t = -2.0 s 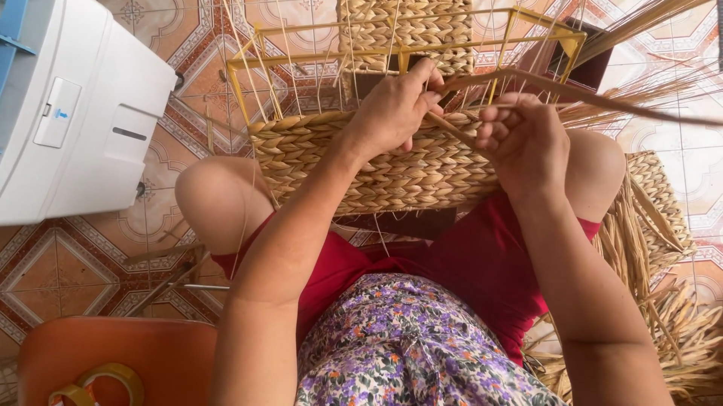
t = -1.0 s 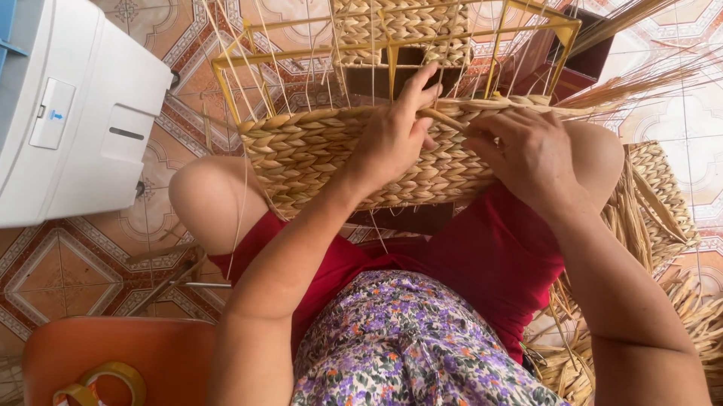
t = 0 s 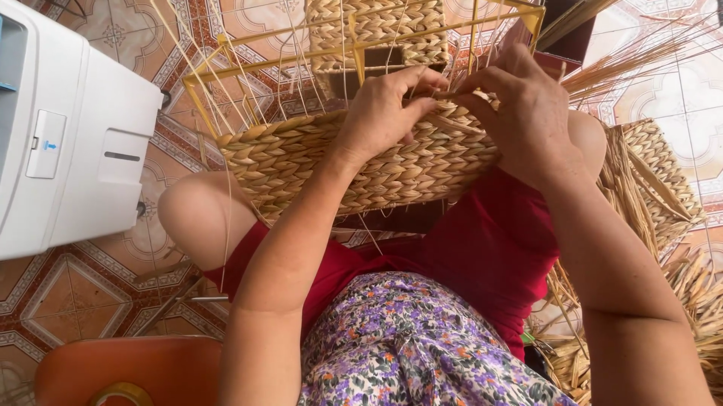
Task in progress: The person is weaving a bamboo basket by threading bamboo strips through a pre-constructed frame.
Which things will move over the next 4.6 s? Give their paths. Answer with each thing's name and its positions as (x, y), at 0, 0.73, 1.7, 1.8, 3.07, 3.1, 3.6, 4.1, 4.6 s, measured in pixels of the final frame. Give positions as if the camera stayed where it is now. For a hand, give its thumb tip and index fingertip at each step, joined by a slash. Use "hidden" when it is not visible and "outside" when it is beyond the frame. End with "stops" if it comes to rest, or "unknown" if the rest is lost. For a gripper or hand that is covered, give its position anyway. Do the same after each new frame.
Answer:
long dried weaving strip: (458, 96) (484, 126) (484, 126) (484, 126) (443, 120) (444, 120) (435, 124) (433, 121) (472, 77)
long tan weaving strip: hidden hidden hidden (665, 210) (551, 113) (551, 111) (547, 110) (536, 106) (478, 97)
left hand: (432, 97)/(439, 92) (395, 157)/(402, 151) (444, 189)/(453, 182) (487, 214)/(497, 195) (421, 101)/(416, 93) (420, 102)/(416, 96) (415, 122)/(412, 124) (424, 91)/(420, 88) (431, 93)/(425, 98)
right hand: (461, 99)/(472, 84) (581, 181)/(590, 186) unknown

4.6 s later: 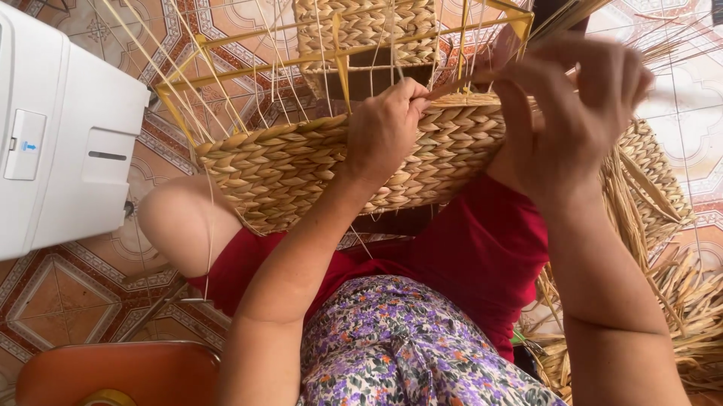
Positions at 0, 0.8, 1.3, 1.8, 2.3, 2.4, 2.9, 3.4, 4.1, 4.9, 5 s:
long dried weaving strip: (469, 82) (499, 89) (501, 92) (488, 106) (475, 120) (474, 114) (484, 103) (493, 96) (580, 77) (503, 101) (503, 99)
long tan weaving strip: (474, 101) (482, 117) (484, 122) (470, 104) (553, 40) (577, 34) (484, 119) (492, 118) (588, 118) (503, 112) (503, 109)
left hand: (427, 97)/(421, 102) (426, 90)/(427, 97) (422, 94)/(414, 82) (464, 103)/(454, 104) (443, 95)/(447, 85) (449, 90)/(448, 85) (463, 82)/(467, 86) (433, 81)/(428, 86) (448, 91)/(464, 91) (486, 81)/(482, 85) (476, 80)/(475, 86)
right hand: (498, 71)/(511, 67) (514, 98)/(506, 74) (471, 126)/(492, 113) (467, 109)/(470, 98) (557, 54)/(546, 64) (539, 87)/(519, 101) (517, 105)/(526, 90) (517, 131)/(530, 110) (480, 73)/(480, 45) (538, 106)/(537, 97) (535, 103)/(537, 93)

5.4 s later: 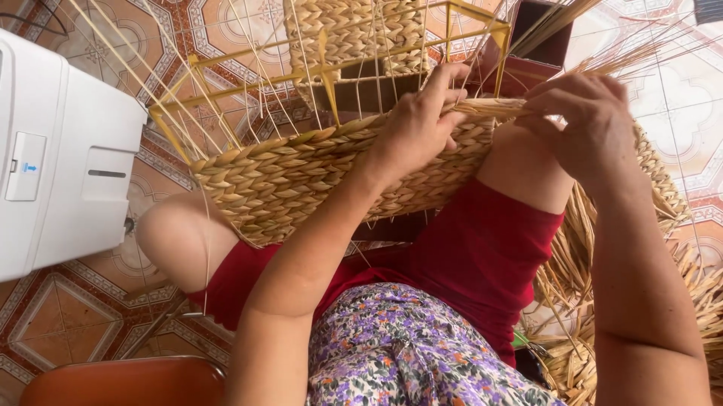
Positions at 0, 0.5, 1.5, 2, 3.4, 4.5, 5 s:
long dried weaving strip: (497, 111) (485, 103) (506, 92) (506, 49) (512, 103) (514, 67) (559, 138)
long tan weaving strip: (497, 104) (549, 40) (506, 106) (511, 103) (384, 96) hidden hidden
left hand: (455, 98)/(460, 69) (461, 85)/(454, 60) (465, 86)/(465, 72) (492, 107)/(475, 108) (476, 66)/(482, 45) (492, 76)/(490, 69) (473, 73)/(479, 63)
right hand: (522, 117)/(532, 118) (497, 70)/(492, 62) (526, 116)/(530, 104) (529, 50)/(533, 42) (536, 42)/(522, 52) (501, 84)/(496, 67) (493, 71)/(494, 70)

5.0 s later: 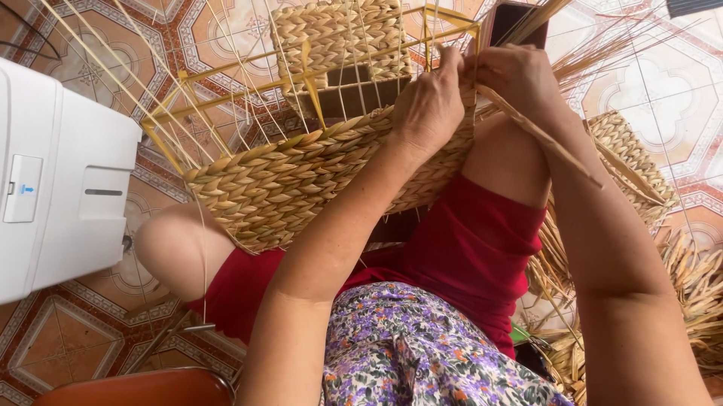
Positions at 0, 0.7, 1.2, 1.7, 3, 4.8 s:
partly woven basket with yellow frame: (323, 140) (325, 144) (346, 125) (335, 132) (355, 137) (331, 119)
long dried weaving strip: (537, 133) (515, 129) (487, 130) (453, 210) (467, 212) (453, 182)
long tan weaving strip: hidden (448, 58) (433, 93) (411, 46) hidden hidden
left hand: (451, 75)/(456, 66) (443, 107)/(428, 98) (419, 142)/(430, 138) (440, 113)/(446, 101) (397, 125)/(409, 113) (171, 294)/(145, 272)
right hand: (469, 73)/(471, 71) (451, 91)/(453, 63) (462, 101)/(456, 64) (463, 82)/(472, 69) unknown

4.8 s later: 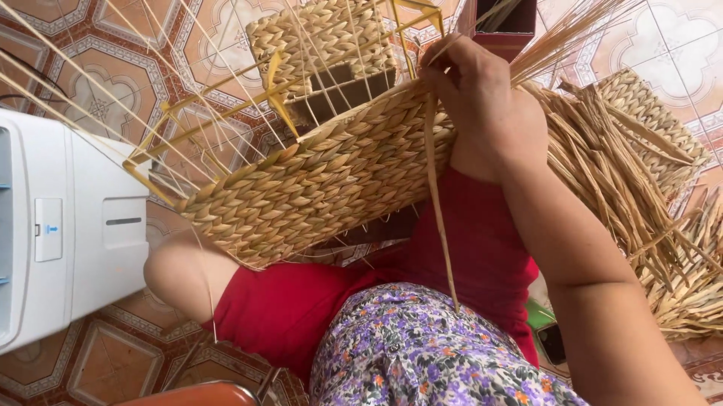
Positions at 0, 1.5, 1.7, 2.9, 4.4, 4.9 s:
partly woven basket with yellow frame: (305, 152) (301, 152) (300, 154) (306, 157) (301, 168) (305, 156)
long dried weaving strip: (437, 197) (324, 252) (359, 149) hidden (369, 207) (357, 198)
long tan weaving strip: hidden (233, 249) (308, 163) (323, 38) (317, 162) (414, 49)
left hand: (143, 364)/(117, 346) (396, 117)/(397, 91) (360, 100)/(369, 111) (400, 139)/(388, 84) (339, 73)/(341, 54) (391, 80)/(393, 86)
right hand: (426, 70)/(430, 58) (446, 59)/(440, 60) (405, 85)/(402, 74) (410, 71)/(417, 62) (398, 86)/(402, 77) (405, 77)/(409, 68)

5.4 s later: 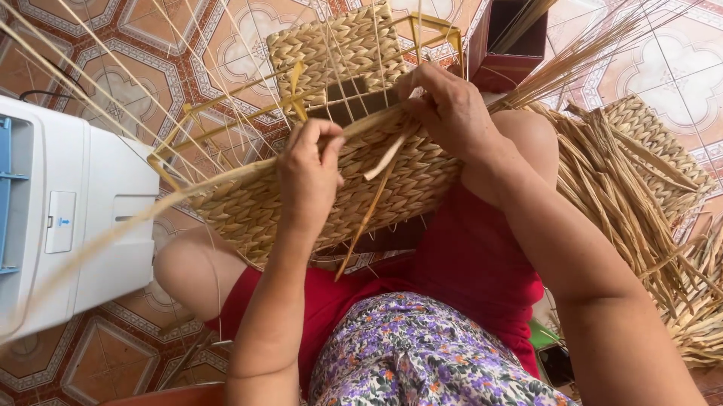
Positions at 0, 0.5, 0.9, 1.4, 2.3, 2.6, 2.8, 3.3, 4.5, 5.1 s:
long tan weaving strip: (215, 184) (292, 146) (353, 117) (409, 50) (282, 147) (323, 138) (352, 131) (308, 145) (237, 218) (287, 180)
left hand: (338, 133)/(337, 127) (396, 144)/(374, 140) (344, 115)/(356, 132) (390, 97)/(391, 94) (378, 150)/(371, 115) (357, 142)/(369, 109) (355, 147)/(351, 135) (365, 110)/(368, 92) (365, 148)/(358, 127) (306, 117)/(336, 121)
right hand: (404, 101)/(407, 92) (421, 88)/(423, 82) (396, 118)/(389, 99) (404, 94)/(408, 87) (393, 100)/(397, 91) (401, 99)/(400, 94) (371, 130)/(368, 112) (382, 100)/(385, 93) (373, 107)/(382, 95) (358, 124)/(361, 118)

